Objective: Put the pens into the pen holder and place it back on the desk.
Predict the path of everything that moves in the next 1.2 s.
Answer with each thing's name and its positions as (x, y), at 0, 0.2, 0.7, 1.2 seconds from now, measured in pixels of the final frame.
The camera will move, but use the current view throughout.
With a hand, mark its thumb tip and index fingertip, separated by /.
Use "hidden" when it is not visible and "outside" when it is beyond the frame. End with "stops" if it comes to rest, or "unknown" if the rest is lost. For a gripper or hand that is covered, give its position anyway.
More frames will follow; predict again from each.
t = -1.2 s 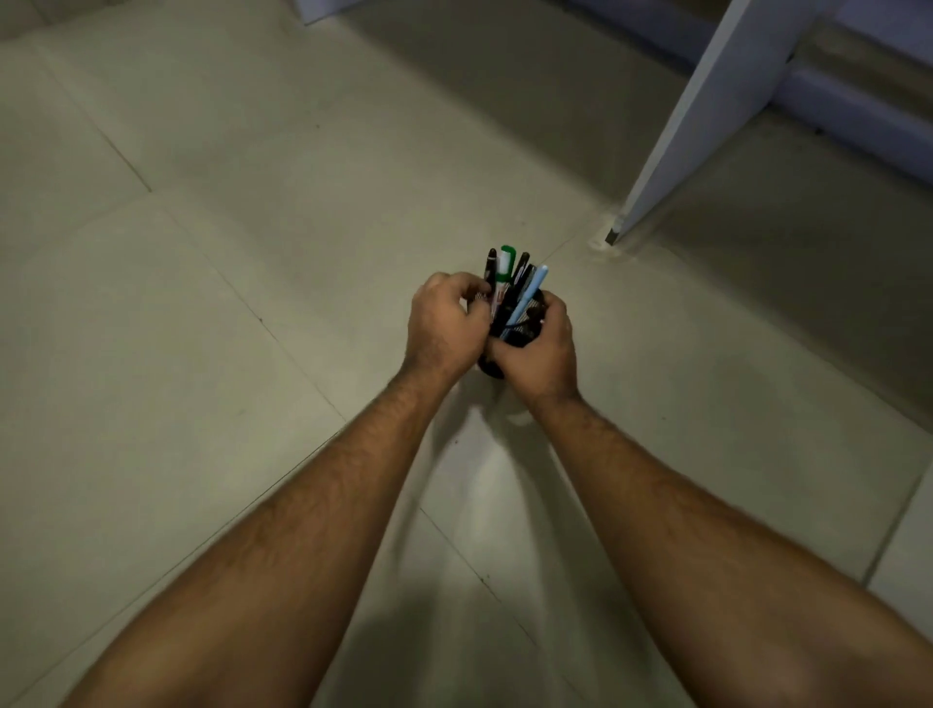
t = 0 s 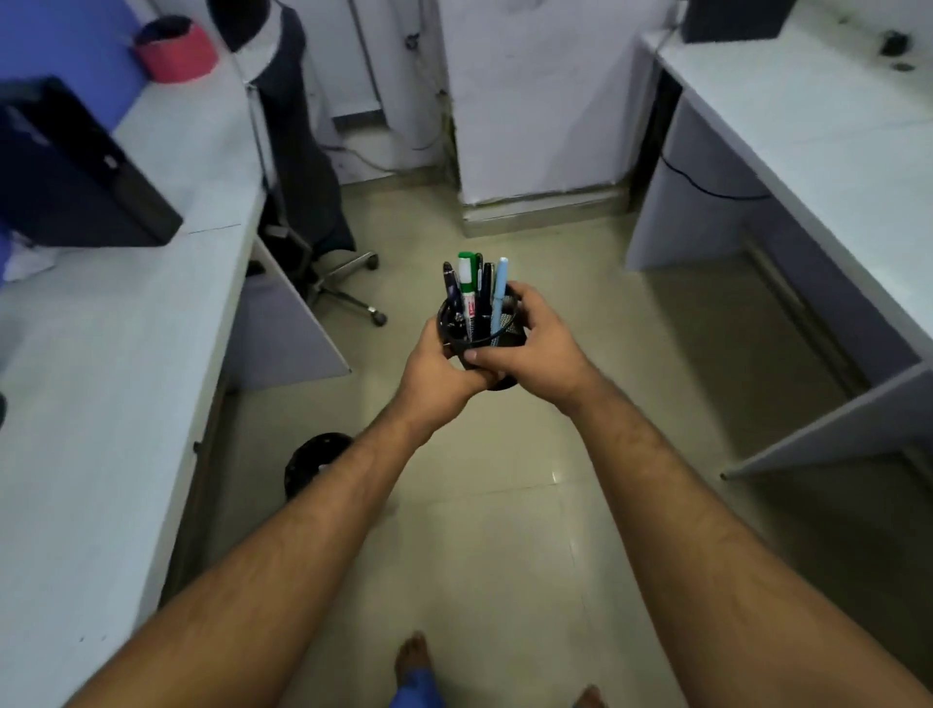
black pen holder with pens: (484, 333) (329, 343) (31, 417) (30, 446)
left hand: (500, 378)/(470, 318) (357, 378)/(320, 323) (62, 423)/(17, 408) (58, 456)/(28, 451)
right hand: (475, 360)/(495, 292) (312, 369)/(338, 301) (29, 439)/(39, 385) (25, 470)/(30, 421)

